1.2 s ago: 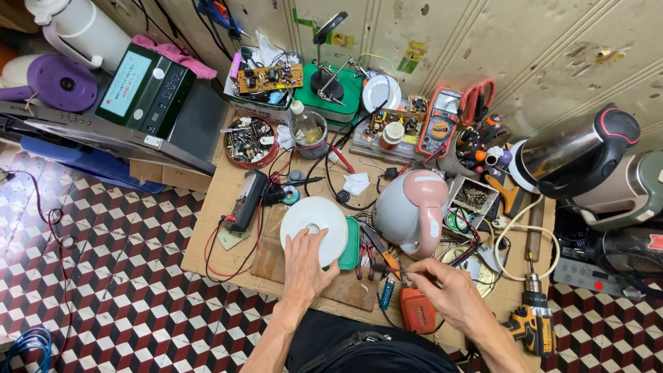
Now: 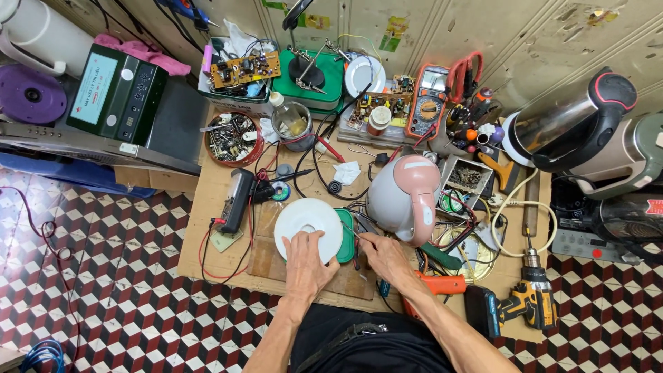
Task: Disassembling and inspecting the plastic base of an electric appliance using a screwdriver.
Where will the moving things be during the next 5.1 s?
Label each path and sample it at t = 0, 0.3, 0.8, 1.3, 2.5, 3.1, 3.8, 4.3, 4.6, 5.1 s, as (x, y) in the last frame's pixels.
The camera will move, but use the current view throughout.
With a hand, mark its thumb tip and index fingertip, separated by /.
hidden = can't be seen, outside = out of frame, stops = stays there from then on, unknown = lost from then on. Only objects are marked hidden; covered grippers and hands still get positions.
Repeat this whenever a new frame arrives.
white round plastic cover with center hole: (309, 231) (309, 231) (309, 231) (309, 230) (312, 238) (243, 243) (271, 242) (228, 241) (218, 243) (217, 238)
thin screwdriver with dark handle: (358, 236) (353, 234) (358, 235) (363, 247) (348, 232) (351, 233) (326, 260) (338, 249) (338, 264) (339, 287)
left hand: (333, 260)/(321, 233) (333, 261)/(321, 234) (333, 261)/(322, 234) (333, 260)/(321, 233) (332, 267)/(322, 229) (219, 258)/(232, 245) (227, 247)/(252, 233) (196, 258)/(216, 244) (201, 266)/(208, 251) (203, 264)/(208, 247)
right hand: (363, 241)/(360, 238) (360, 240)/(358, 238) (364, 239)/(363, 236) (357, 239)/(350, 248) (352, 236)/(347, 227) (352, 240)/(348, 232) (316, 241)/(312, 246) (329, 237)/(326, 242) (332, 254)/(353, 258) (330, 263)/(333, 266)

